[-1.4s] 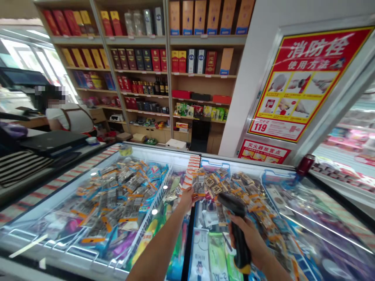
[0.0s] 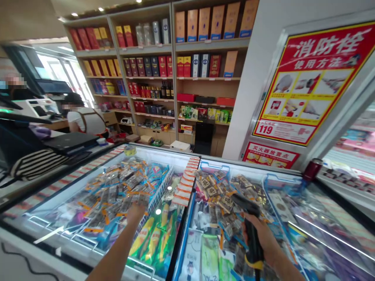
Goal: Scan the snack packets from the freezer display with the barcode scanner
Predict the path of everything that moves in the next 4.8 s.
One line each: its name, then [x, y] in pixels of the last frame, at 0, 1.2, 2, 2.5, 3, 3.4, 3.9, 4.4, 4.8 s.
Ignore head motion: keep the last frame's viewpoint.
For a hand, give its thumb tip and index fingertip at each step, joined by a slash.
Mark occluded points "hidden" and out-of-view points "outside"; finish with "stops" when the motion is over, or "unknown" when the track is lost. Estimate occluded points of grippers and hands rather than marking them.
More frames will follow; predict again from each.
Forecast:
black and yellow barcode scanner: [251, 228] [243, 225] [231, 221] [208, 223] [208, 228] [206, 225] [201, 219] [200, 217] [206, 216]
clear snack packet with orange ends: hidden [201, 183] [200, 185] [175, 178] [170, 176] [169, 175] [168, 175] [167, 177] [174, 173]
right hand: [243, 214]/[241, 218] [238, 211]/[238, 222] [225, 208]/[222, 215] [202, 209]/[201, 217] [200, 213]/[199, 221] [197, 211]/[196, 220] [194, 202]/[193, 211] [193, 202]/[194, 216] [200, 201]/[201, 216]

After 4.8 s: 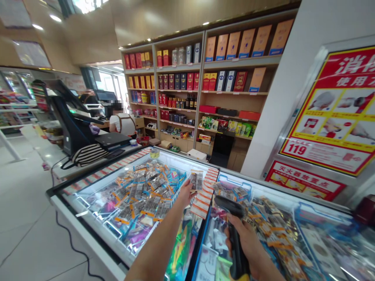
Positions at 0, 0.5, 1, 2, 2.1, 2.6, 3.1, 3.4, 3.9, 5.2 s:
black and yellow barcode scanner: [234, 231] [233, 227] [232, 230] [277, 253] [278, 253] [273, 251] [268, 248] [255, 254] [264, 254] [276, 247]
clear snack packet with orange ends: [197, 180] [203, 182] [198, 182] [167, 199] [167, 199] [172, 201] [172, 201] [172, 201] [172, 201] hidden
clear snack packet with orange ends: hidden hidden hidden hidden hidden [229, 227] [208, 203] [202, 187] [208, 181] hidden
left hand: [193, 183]/[192, 179] [199, 184]/[199, 180] [194, 185]/[193, 181] [170, 199]/[168, 194] [175, 198]/[173, 192] [239, 239]/[232, 228] [211, 204]/[210, 200] [204, 188]/[202, 186] [210, 183]/[208, 181] unknown
right hand: [228, 214]/[228, 230] [225, 213]/[226, 234] [225, 216]/[225, 236] [268, 236]/[269, 251] [269, 237]/[270, 250] unknown

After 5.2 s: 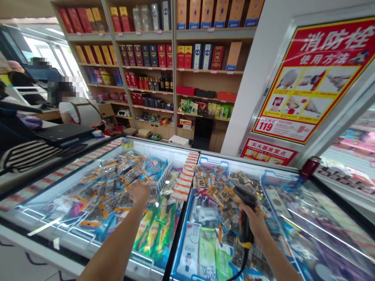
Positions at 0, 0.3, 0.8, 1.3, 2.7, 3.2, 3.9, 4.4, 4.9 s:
black and yellow barcode scanner: [246, 213] [257, 224] [253, 227] [218, 220] [235, 214] [246, 229] [235, 221] [216, 229] [197, 228]
clear snack packet with orange ends: hidden hidden [216, 192] [188, 168] [159, 194] stops
clear snack packet with orange ends: hidden hidden hidden hidden hidden [210, 194] [191, 188] [180, 183] [177, 177]
right hand: [239, 203]/[241, 214] [250, 210]/[251, 224] [247, 214]/[246, 229] [213, 203]/[212, 213] [230, 204]/[231, 214] [240, 217]/[241, 227] [228, 210]/[228, 219] [211, 212]/[209, 219] [193, 206]/[192, 215]

